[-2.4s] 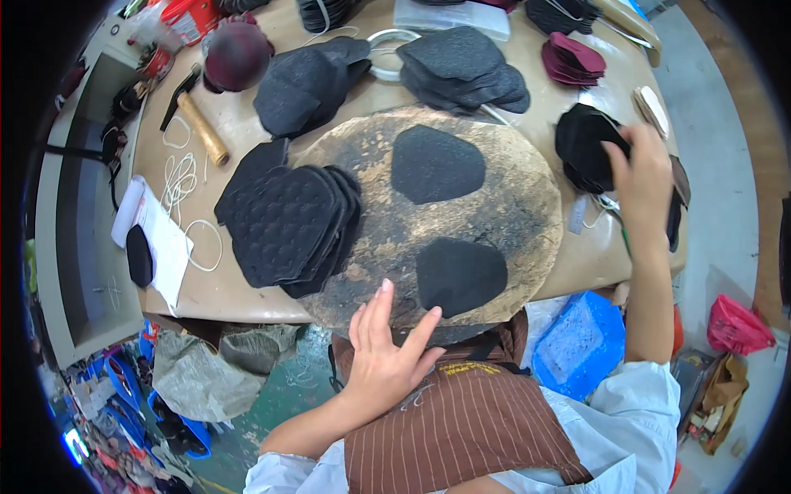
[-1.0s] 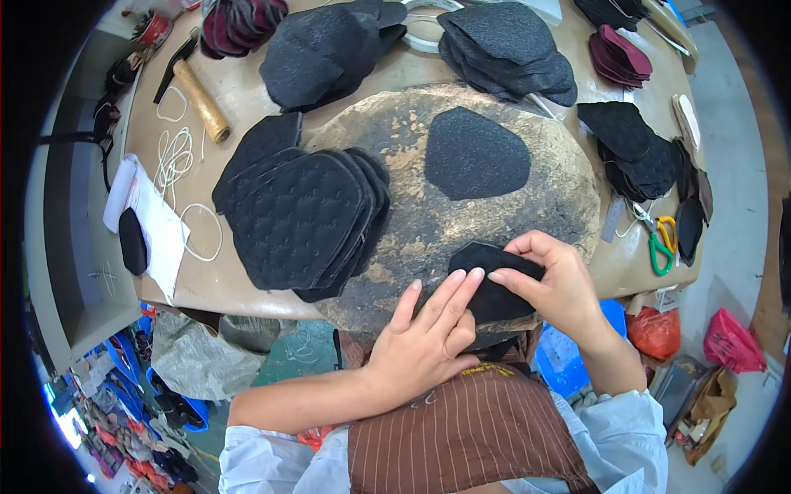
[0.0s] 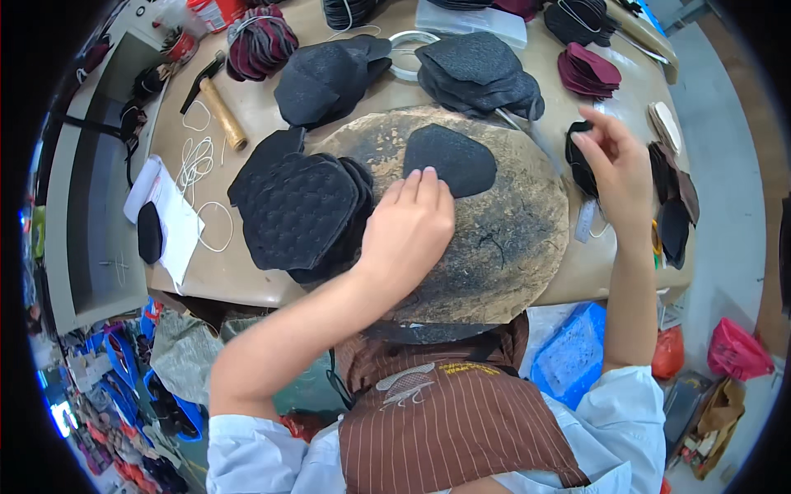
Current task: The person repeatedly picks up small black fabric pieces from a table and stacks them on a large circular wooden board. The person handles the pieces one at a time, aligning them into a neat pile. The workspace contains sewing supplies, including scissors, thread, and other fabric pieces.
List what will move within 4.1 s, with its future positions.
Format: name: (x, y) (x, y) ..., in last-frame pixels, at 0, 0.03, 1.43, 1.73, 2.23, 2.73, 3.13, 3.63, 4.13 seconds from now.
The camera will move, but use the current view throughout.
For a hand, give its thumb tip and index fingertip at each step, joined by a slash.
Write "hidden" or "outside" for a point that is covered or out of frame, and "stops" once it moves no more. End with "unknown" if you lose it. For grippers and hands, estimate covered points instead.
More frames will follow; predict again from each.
stack of black quilted fabric pieces: (300, 207) (300, 207) (300, 207) (300, 207) (300, 207) (300, 207) (300, 207) (300, 207) (289, 189)
black quilted fabric piece: hidden hidden (474, 271) (470, 273) (468, 271) (465, 272) (460, 272) (356, 230) (308, 217)
dark grey foam piece: (450, 161) (451, 161) (449, 258) (449, 258) (459, 256) (469, 254) (462, 250) hidden hidden
left hand: (430, 213)/(436, 187) (430, 212)/(436, 187) (435, 351)/(435, 325) (436, 349)/(438, 322) (439, 349)/(446, 308) (470, 353)/(440, 315) (445, 307)/(429, 266) (239, 232)/(207, 202) (240, 160)/(221, 158)
right hand: (574, 139)/(581, 116) (572, 141)/(580, 119) (465, 261)/(467, 248) (458, 261)/(459, 246) (459, 253)/(469, 246) (487, 273)/(494, 258) (496, 275)/(513, 266) (411, 217)/(409, 174) (326, 221)/(302, 170)

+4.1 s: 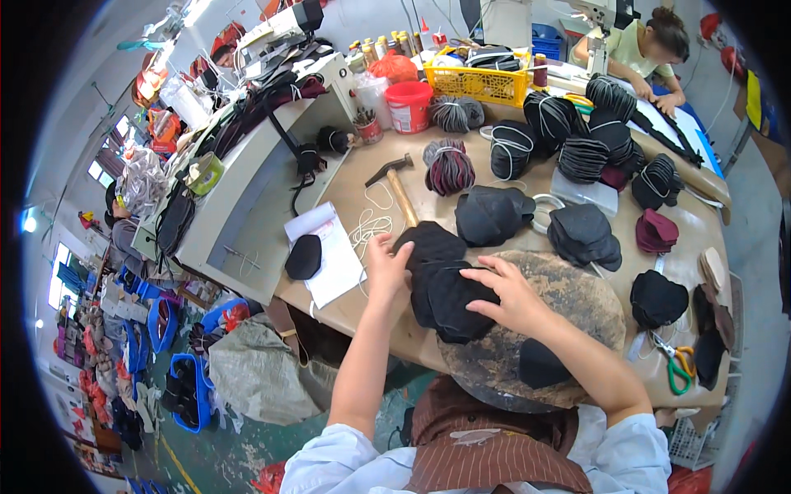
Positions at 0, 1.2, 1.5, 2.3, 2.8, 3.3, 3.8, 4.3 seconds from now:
stack of black quilted fabric pieces: (442, 279) (451, 302) (444, 317) (470, 321) (476, 315) (481, 317) (474, 315) (474, 310)
left hand: (409, 243)/(392, 234) (438, 309)/(410, 285) (448, 351)/(385, 294) (434, 333)/(432, 280) (433, 319)/(455, 281) (447, 290)/(453, 269) (480, 380)/(434, 281) (477, 366)/(433, 281)
right hand: (474, 307)/(470, 269) (453, 293)/(456, 270) (467, 353)/(463, 286) (491, 364)/(499, 281) (491, 358)/(493, 276) (484, 354)/(492, 268) (484, 366)/(477, 287) (480, 334)/(480, 280)

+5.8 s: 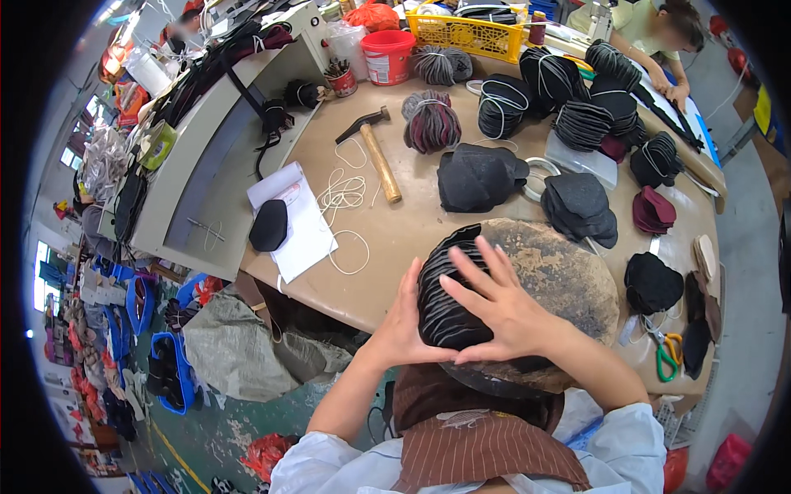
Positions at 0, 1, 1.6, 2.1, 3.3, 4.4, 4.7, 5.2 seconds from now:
stack of black quilted fabric pieces: (454, 291) (461, 306) (447, 293) (414, 268) (511, 266) (530, 314) (579, 326) (688, 242)
white elastic band: hidden hidden hidden hidden (549, 349) (538, 310) (588, 312) (693, 242)
left hand: (457, 360)/(414, 261) (467, 351)/(419, 257) (452, 326)/(430, 256) (374, 286)/(405, 250) (505, 263)/(500, 248) (533, 336)/(503, 274) (561, 371)/(548, 290) (524, 346)/(518, 321)
right hand: (459, 363)/(441, 289) (469, 345)/(465, 256) (507, 324)/(524, 265) (634, 338)/(640, 337) (551, 460)/(570, 384) (563, 342)/(564, 278) (605, 341)/(617, 271) (694, 238)/(712, 238)

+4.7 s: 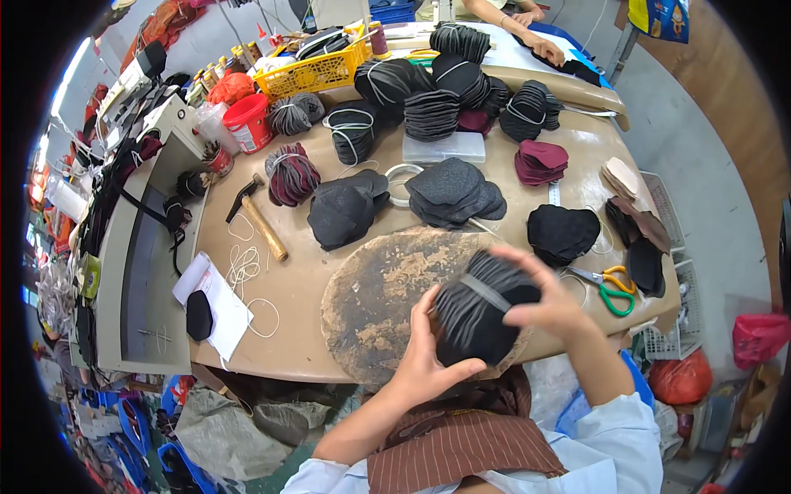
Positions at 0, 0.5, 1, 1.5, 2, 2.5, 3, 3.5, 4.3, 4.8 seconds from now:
stack of black quilted fabric pieces: (484, 309) (597, 173) stops
black quilted fabric piece: hidden hidden hidden hidden hidden (561, 236) (528, 331) (536, 336) (498, 312) (449, 349)
dark grey foam piece: hidden (463, 340) (454, 343) (458, 349) (430, 185) (418, 194) stops
white elastic band: (486, 293) (603, 170) stops
small stack of dark grey foam pieces: (342, 211) (342, 211) (342, 211) (348, 208) (310, 203) (390, 274) stops
left hand: (479, 359)/(435, 288) (449, 344)/(432, 324) (422, 327)/(412, 312) (355, 241)/(350, 200) (327, 226)/(302, 199) (386, 307)/(391, 273) (467, 399)/(455, 345) (447, 383)/(440, 370) (444, 377)/(440, 347) (443, 406)/(430, 375)
right hand: (511, 314)/(504, 240) (602, 167)/(622, 158) (463, 329)/(466, 314) (464, 344)/(458, 325) (478, 168)/(483, 119) (570, 236)/(573, 208) (544, 319)/(546, 298) (539, 323)/(537, 319) (498, 301)/(497, 303) (444, 336)/(445, 329)

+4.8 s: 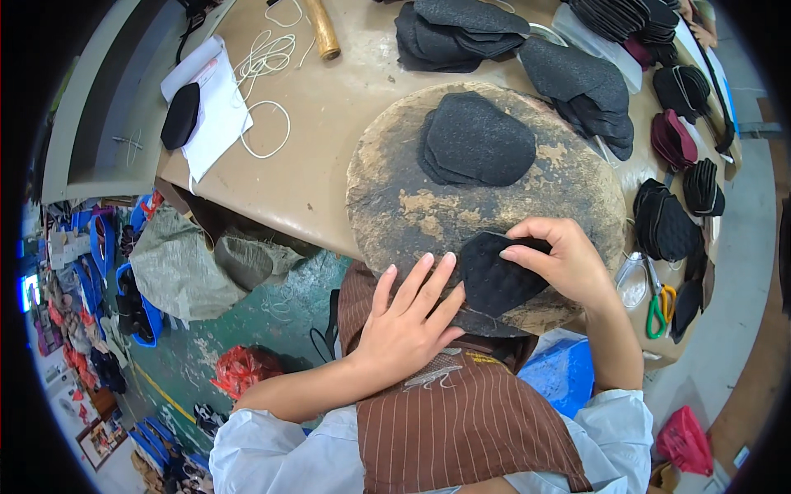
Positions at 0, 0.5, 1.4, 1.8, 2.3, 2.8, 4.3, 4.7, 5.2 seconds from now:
black quilted fabric piece: (503, 273) (506, 272) (507, 268) (503, 274) (502, 295) (349, 190) (340, 174) stops
left hand: (453, 333)/(461, 291) (442, 336)/(460, 297) (484, 356)/(500, 287) (497, 353)/(506, 278) (504, 294)/(505, 260) (322, 164)/(316, 149) (457, 339)/(468, 300) (444, 339)/(449, 294) (494, 351)/(502, 263)
right hand: (508, 255)/(509, 244) (513, 257)/(515, 249) (510, 255)/(515, 248) (532, 266)/(543, 265) (532, 299)/(546, 272) (636, 242)/(643, 232) (523, 265)/(528, 255) (520, 264)/(527, 252) (526, 269)/(529, 257)

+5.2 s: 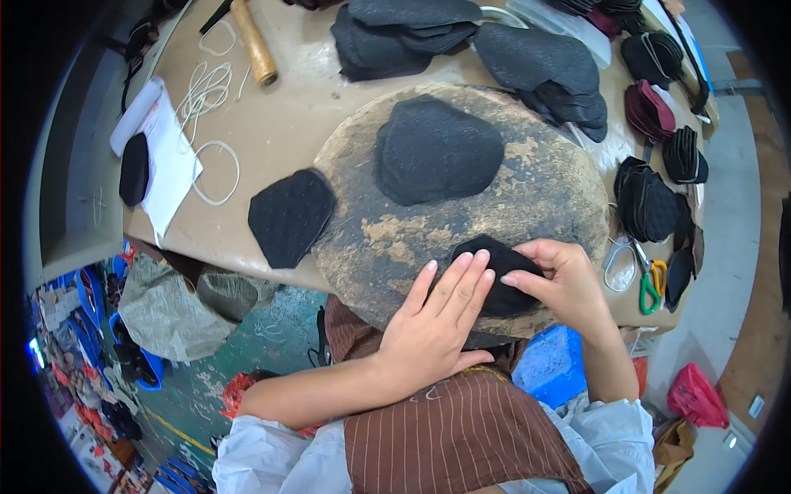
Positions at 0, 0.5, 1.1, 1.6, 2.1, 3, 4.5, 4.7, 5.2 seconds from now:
black quilted fabric piece: (497, 275) (489, 278) (472, 317) (372, 270) (264, 213) stops
black quilted fabric piece: hidden hidden hidden (651, 204) (656, 207) (490, 279) (487, 287) (487, 282) (466, 314)
left hand: (486, 360)/(482, 274) (487, 364)/(519, 298) (463, 326)/(433, 244) (302, 198)/(289, 154) (420, 184)/(428, 169) (447, 354)/(451, 315) (473, 366)/(481, 282) (454, 378)/(481, 311) (446, 330)/(423, 265)
right hand: (507, 276)/(509, 262) (521, 273)/(539, 276) (515, 316)/(534, 299) (656, 214)/(672, 190) (665, 213)/(687, 202) (501, 269)/(504, 252) (518, 282)/(530, 286) (521, 277)/(541, 278) (508, 314)/(527, 292)

